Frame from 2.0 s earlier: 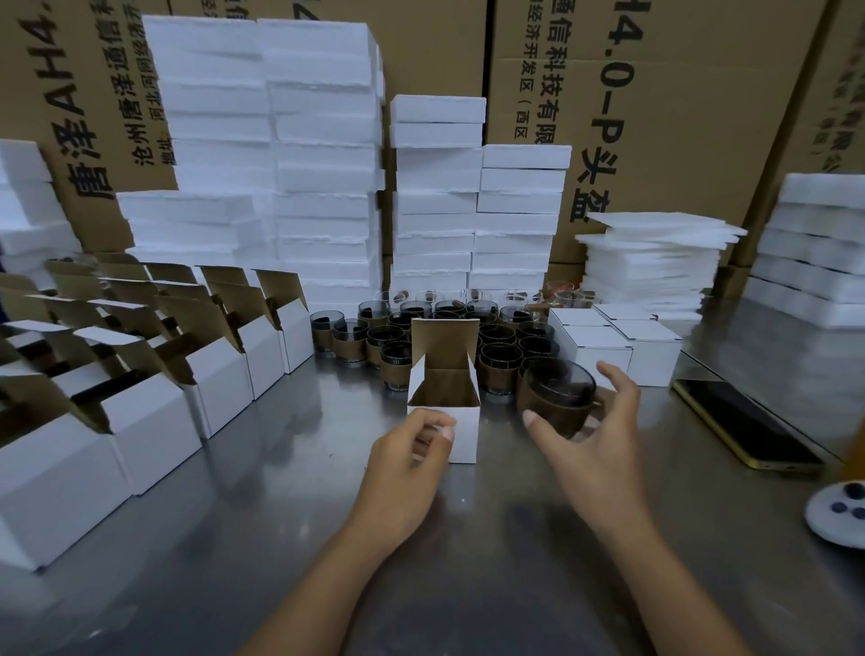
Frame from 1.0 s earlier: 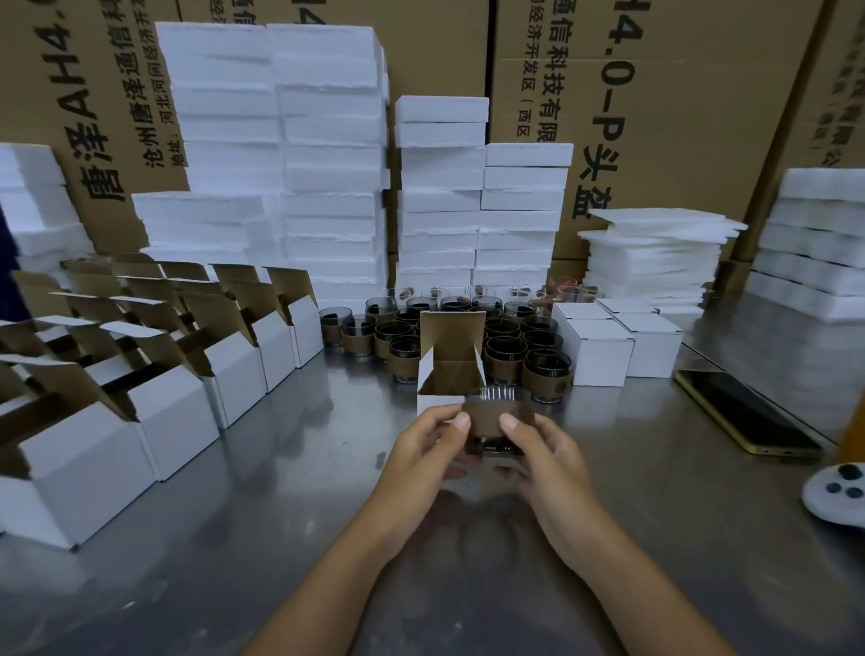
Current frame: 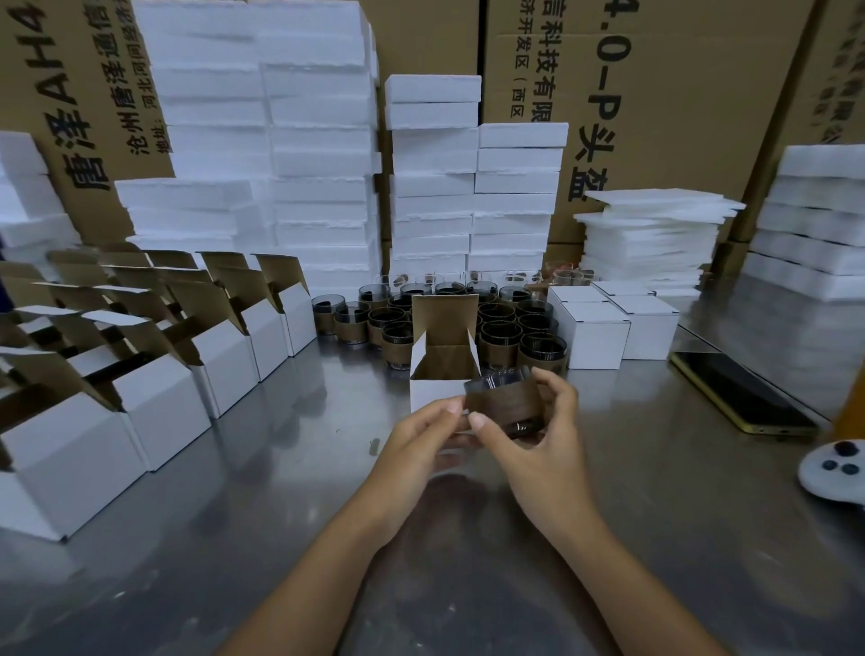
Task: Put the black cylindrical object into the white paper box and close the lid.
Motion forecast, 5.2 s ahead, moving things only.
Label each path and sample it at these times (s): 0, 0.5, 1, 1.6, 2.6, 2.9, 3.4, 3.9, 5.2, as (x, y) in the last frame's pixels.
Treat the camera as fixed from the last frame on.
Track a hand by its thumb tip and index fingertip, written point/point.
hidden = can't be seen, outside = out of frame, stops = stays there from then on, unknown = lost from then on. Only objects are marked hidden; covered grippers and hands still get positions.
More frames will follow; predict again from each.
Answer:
dark glass cup with brown sleeve: (506, 403) (498, 409) (490, 410) (493, 408) (496, 424) (490, 407) (488, 401) (478, 398) (502, 385)
small white paper box: (442, 379) (442, 379) (442, 379) (442, 379) (442, 379) (442, 379) (442, 379) (437, 389) (495, 439)
left hand: (455, 402)/(484, 403) (456, 398)/(483, 397) (460, 418)/(465, 392) (455, 399)/(468, 383) (470, 408)/(480, 396) (443, 406)/(468, 389) (424, 397)/(430, 362) (439, 407)/(439, 391) (479, 428)/(466, 428)
right hand: (472, 417)/(523, 369) (458, 433)/(508, 369) (459, 445)/(498, 375) (458, 435)/(500, 382) (507, 375)/(474, 406) (478, 417)/(504, 377) (464, 423)/(502, 367) (457, 435)/(497, 358) (479, 411)/(503, 407)

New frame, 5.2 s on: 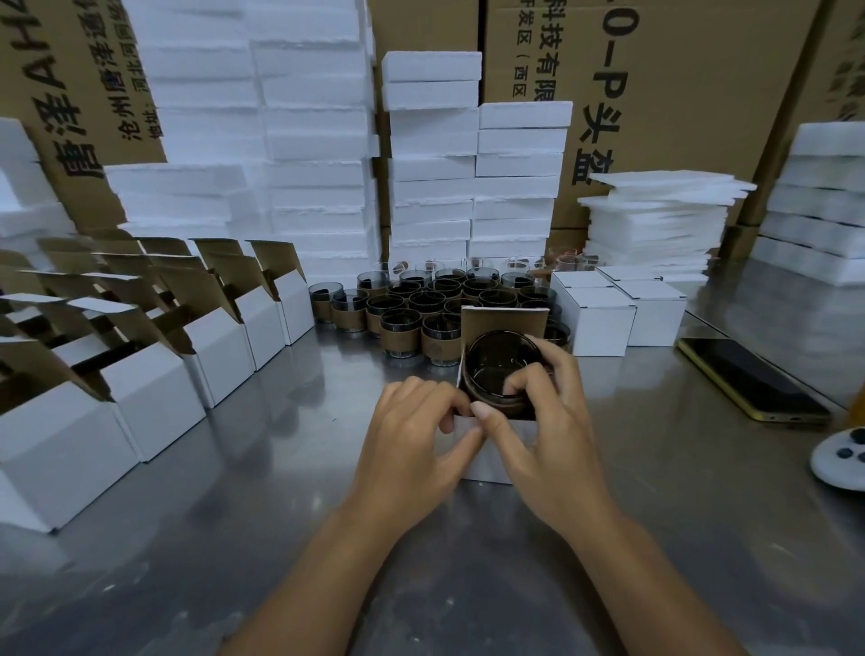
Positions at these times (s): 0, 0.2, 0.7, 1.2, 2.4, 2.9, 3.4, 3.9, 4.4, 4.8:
dark glass cup with brown sleeve: (503, 372) (498, 380) (497, 403) hidden hidden hidden hidden hidden hidden hidden
small white paper box: (495, 427) (495, 428) (496, 430) (497, 428) (487, 429) (484, 429) (611, 398) (670, 341) (676, 339) (676, 339)
left hand: (479, 417)/(465, 417) (485, 416)/(464, 417) (469, 394)/(473, 373) (464, 398)/(482, 398) (461, 409)/(466, 371) (446, 386)/(467, 377) (446, 383)/(461, 372) (462, 376)/(475, 371) (462, 373)/(471, 367) (445, 397)/(453, 390)
right hand: (479, 399)/(504, 395) (487, 396)/(492, 399) (538, 364)/(524, 350) (510, 391)/(523, 329) (500, 396)/(484, 386) (446, 445)/(480, 384) (587, 412)/(630, 364) (647, 344)/(688, 317) (569, 346)/(570, 326) (524, 429)/(521, 435)

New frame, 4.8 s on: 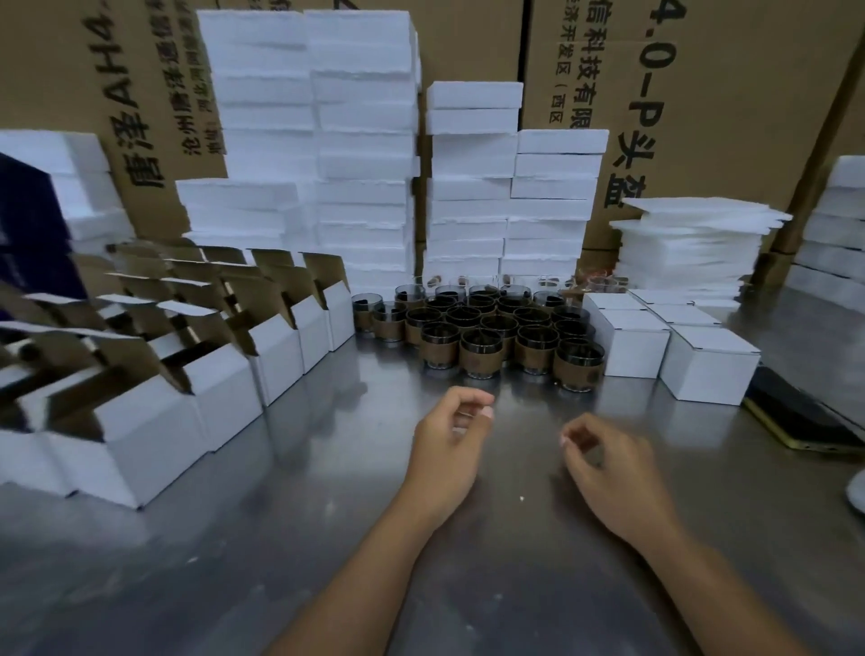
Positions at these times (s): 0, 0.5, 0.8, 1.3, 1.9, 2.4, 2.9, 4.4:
small white paper box: (128, 436) (128, 436) (127, 436) (173, 410) (454, 388) (466, 386) stops
dark glass cup with brown sleeve: (578, 365) (578, 365) (578, 365) (578, 365) (578, 365) (578, 365) (578, 368) (510, 392)
left hand: (487, 408)/(497, 401) (202, 400)/(198, 372) (140, 422)/(114, 385) (204, 405)/(200, 371) (487, 419)/(497, 389) (505, 383)/(502, 378) (508, 424)/(515, 420) (484, 395)/(489, 393)
right hand: (560, 442)/(558, 448) (552, 454)/(552, 460) (552, 455)/(552, 463) (552, 457)/(551, 463) (549, 445)/(553, 453) (560, 410)/(561, 393) (576, 382)/(588, 362) (517, 388)/(509, 381)

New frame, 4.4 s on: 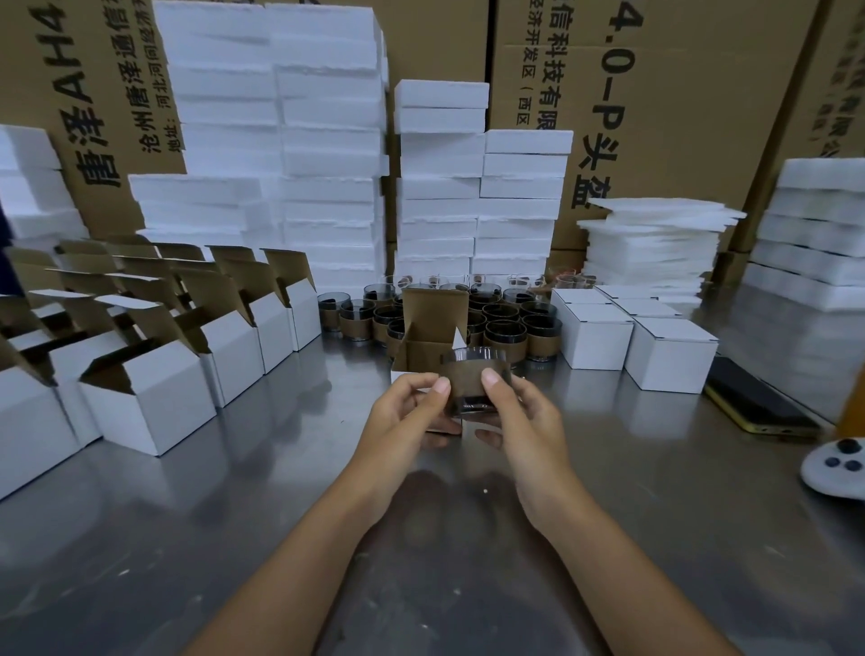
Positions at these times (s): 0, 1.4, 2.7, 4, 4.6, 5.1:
small white paper box: (426, 380) (426, 380) (426, 380) (426, 380) (438, 387) (485, 432)
dark glass cup with brown sleeve: (474, 381) (474, 387) (484, 388) (481, 384) (483, 372) (498, 363)
left hand: (446, 384)/(453, 384) (426, 372)/(458, 374) (455, 392)/(466, 380) (429, 379)/(446, 364) (432, 388)/(435, 378) (480, 412)/(468, 416)
right hand: (481, 377)/(474, 371) (438, 413)/(490, 364) (463, 386)/(486, 363) (442, 411)/(493, 357) (447, 400)/(504, 338) (462, 386)/(520, 326)

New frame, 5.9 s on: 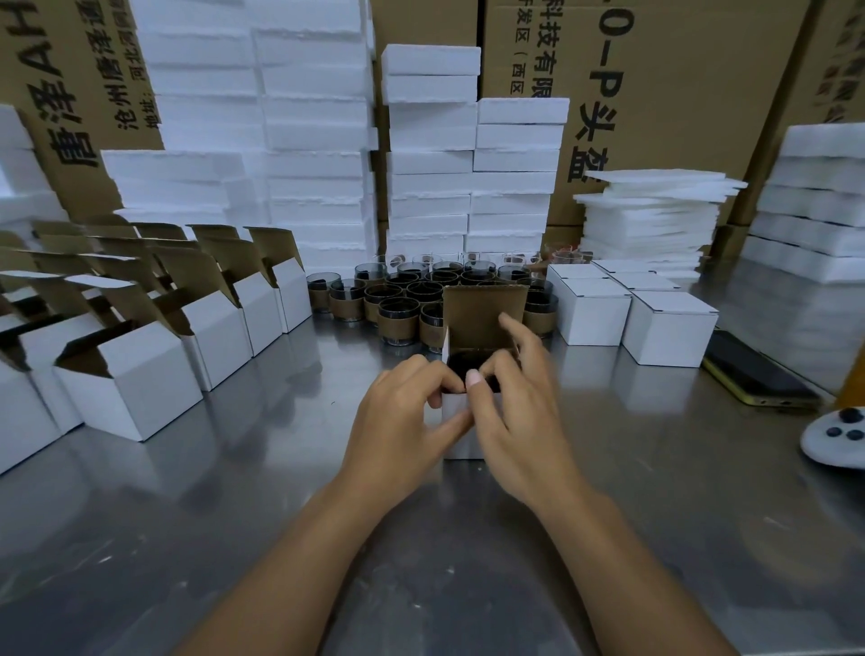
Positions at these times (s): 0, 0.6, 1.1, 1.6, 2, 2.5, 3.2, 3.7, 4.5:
small white paper box: (476, 403) (483, 408) (474, 413) (472, 415) (461, 411) (460, 404) (499, 385) (601, 332) (604, 324)
left hand: (474, 399)/(458, 395) (445, 357)/(425, 332) (445, 374)/(445, 330) (426, 346)/(456, 354) (431, 364)/(446, 350) (436, 373)/(431, 337) (430, 361)/(427, 345) (445, 365)/(444, 351) (428, 367)/(433, 354)
right hand: (473, 369)/(476, 393) (497, 358)/(517, 325) (490, 375)/(496, 324) (487, 337)/(473, 343) (451, 372)/(462, 355) (469, 370)/(454, 355) (464, 395)/(517, 331) (575, 336)/(605, 297) (478, 386)/(483, 350)

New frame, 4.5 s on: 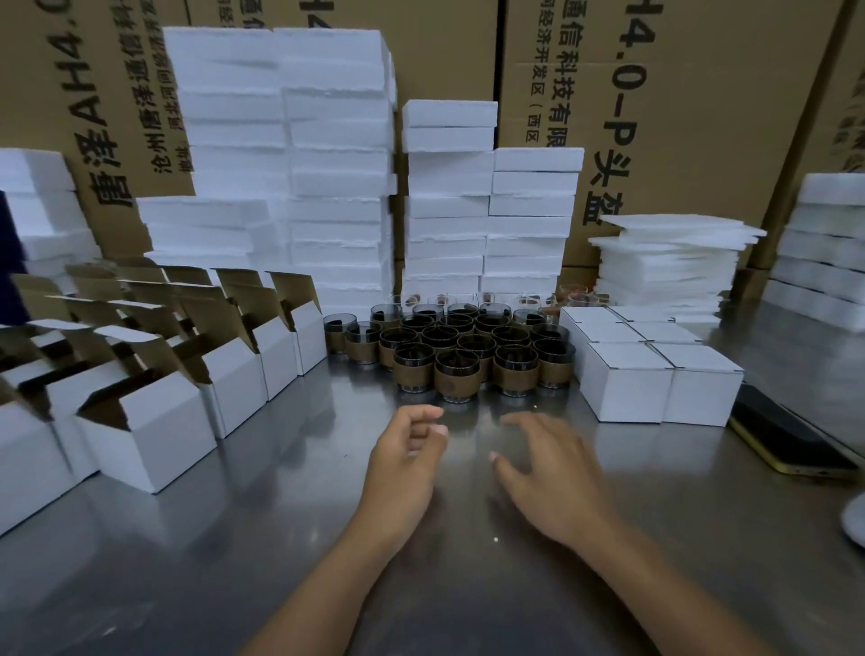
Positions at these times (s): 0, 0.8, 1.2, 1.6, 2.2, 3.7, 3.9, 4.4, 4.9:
small white paper box: (149, 429) (136, 436) (180, 442) (401, 431) (429, 419) (414, 413) (411, 406) stops
dark glass cup with brown sleeve: (457, 375) (457, 375) (457, 375) (457, 375) (457, 375) (463, 401) (455, 425) (465, 430) (465, 419)
left hand: (443, 425)/(447, 413) (154, 439)/(127, 394) (230, 449)/(232, 412) (437, 446)/(449, 414) (447, 424)/(463, 413) (410, 425)/(416, 408) (403, 411)/(420, 407) (440, 428)/(455, 419) (443, 424)/(441, 411)
right hand: (493, 445)/(498, 406) (491, 466)/(488, 469) (491, 463)/(487, 469) (495, 456)/(491, 458) (489, 446)/(480, 434) (455, 415)/(493, 360) (447, 433)/(473, 403) (484, 425)/(461, 425) (491, 410)/(464, 411)

